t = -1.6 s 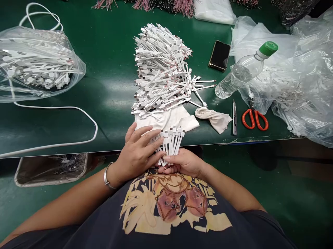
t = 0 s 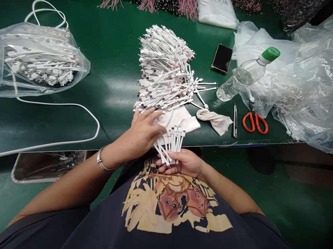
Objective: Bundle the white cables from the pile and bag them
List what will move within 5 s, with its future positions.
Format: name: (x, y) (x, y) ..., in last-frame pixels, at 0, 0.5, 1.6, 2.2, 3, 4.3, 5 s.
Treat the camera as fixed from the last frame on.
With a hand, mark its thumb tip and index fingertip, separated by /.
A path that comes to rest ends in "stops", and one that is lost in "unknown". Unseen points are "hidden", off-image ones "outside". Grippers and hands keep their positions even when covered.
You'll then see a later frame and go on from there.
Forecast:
left hand: (160, 134)/(165, 133) (157, 134)/(168, 134) (161, 128)/(176, 126) (162, 128)/(172, 127) (174, 139)/(184, 133) unknown
right hand: (166, 153)/(159, 158) (166, 155)/(158, 156) (169, 155)/(161, 158) (169, 155)/(161, 157) (175, 147)/(162, 156) (186, 137)/(161, 151) (177, 143)/(159, 153)

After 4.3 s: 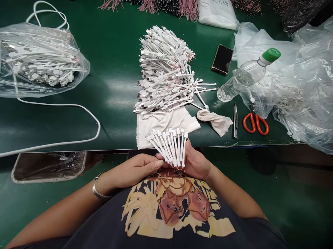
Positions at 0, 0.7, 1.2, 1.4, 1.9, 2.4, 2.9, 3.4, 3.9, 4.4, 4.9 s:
bunch of short white cables: (170, 147) (168, 147) (167, 146) (166, 147) (164, 146) (166, 147) (167, 146) (168, 146) (169, 146) (168, 140) (166, 141)
right hand: (186, 138)/(161, 152) (177, 144)/(159, 154) (168, 152)/(156, 158) (168, 153)/(156, 161) (157, 159)/(150, 152) (157, 156)/(152, 157) (159, 157)/(154, 157) (161, 155)/(155, 157) (162, 158)/(154, 158) (159, 155)/(153, 154) (157, 156)/(153, 157)

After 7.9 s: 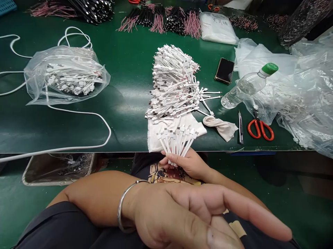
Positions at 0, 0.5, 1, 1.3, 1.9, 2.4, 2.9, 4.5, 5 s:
bunch of short white cables: (176, 142) (177, 142) (176, 142) (178, 143) (165, 158) (151, 136) hidden hidden hidden
right hand: (168, 154)/(163, 154) (171, 154)/(164, 153) (170, 154)/(163, 154) (170, 154)/(163, 154) (157, 173)/(152, 182) (157, 156)/(165, 171) (163, 152)/(158, 152) (181, 149)/(174, 149) (187, 134)/(184, 139)

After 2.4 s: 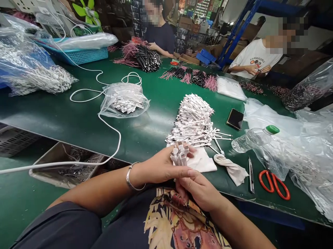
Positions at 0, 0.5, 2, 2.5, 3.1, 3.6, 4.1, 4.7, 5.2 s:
bunch of short white cables: hidden hidden hidden hidden hidden hidden (184, 122) (189, 115) (194, 132)
left hand: (195, 173)/(195, 150) (164, 147)/(163, 152) (135, 115)/(130, 112) (186, 135)/(187, 129) (187, 132)/(187, 129) (188, 129)/(186, 128) (187, 125)/(182, 128) (193, 119)/(188, 123) (199, 138)/(199, 139)
right hand: (179, 174)/(181, 192) (184, 173)/(177, 173) (197, 175)/(189, 174) (202, 164)/(198, 168) (203, 165)/(199, 168) (201, 158)/(197, 157) (192, 139)/(188, 138) (195, 135)/(195, 141) (201, 143)/(195, 130)

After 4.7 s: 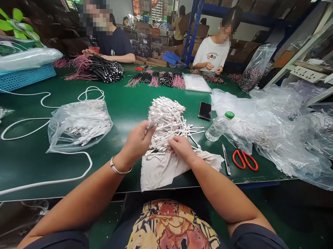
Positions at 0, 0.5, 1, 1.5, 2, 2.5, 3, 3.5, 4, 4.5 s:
bunch of short white cables: (152, 125) (161, 141) (173, 155) (170, 158) (173, 159) (172, 163) (171, 164) (172, 164) (170, 163) (165, 158)
left hand: (156, 128)/(154, 133) (167, 146)/(169, 146) (175, 165)/(180, 159) (178, 162)/(180, 154) (181, 164)/(182, 157) (183, 168)/(180, 168) (181, 165)/(180, 167) (184, 166)/(185, 166) (182, 164)/(184, 163) (176, 154)/(177, 162)
right hand: (168, 141)/(170, 147) (167, 152)/(163, 139) (165, 166)/(168, 139) (158, 170)/(163, 138) (168, 168)/(169, 144) (175, 170)/(176, 147) (176, 160)/(172, 148) (178, 156)/(175, 155) (174, 160)/(172, 160) (174, 162)/(175, 140)

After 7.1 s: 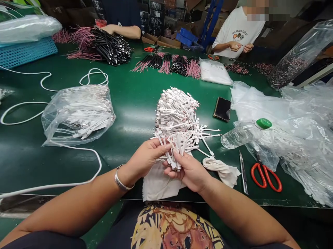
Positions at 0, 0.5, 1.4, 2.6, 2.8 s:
left hand: (171, 146)/(174, 150) (171, 144)/(173, 144) (172, 147)/(173, 152) (168, 140)/(173, 143) (168, 140)/(176, 140)
right hand: (173, 151)/(166, 151) (173, 151)/(168, 149) (171, 153)/(162, 158) (169, 162)/(164, 157) (168, 165)/(166, 157)

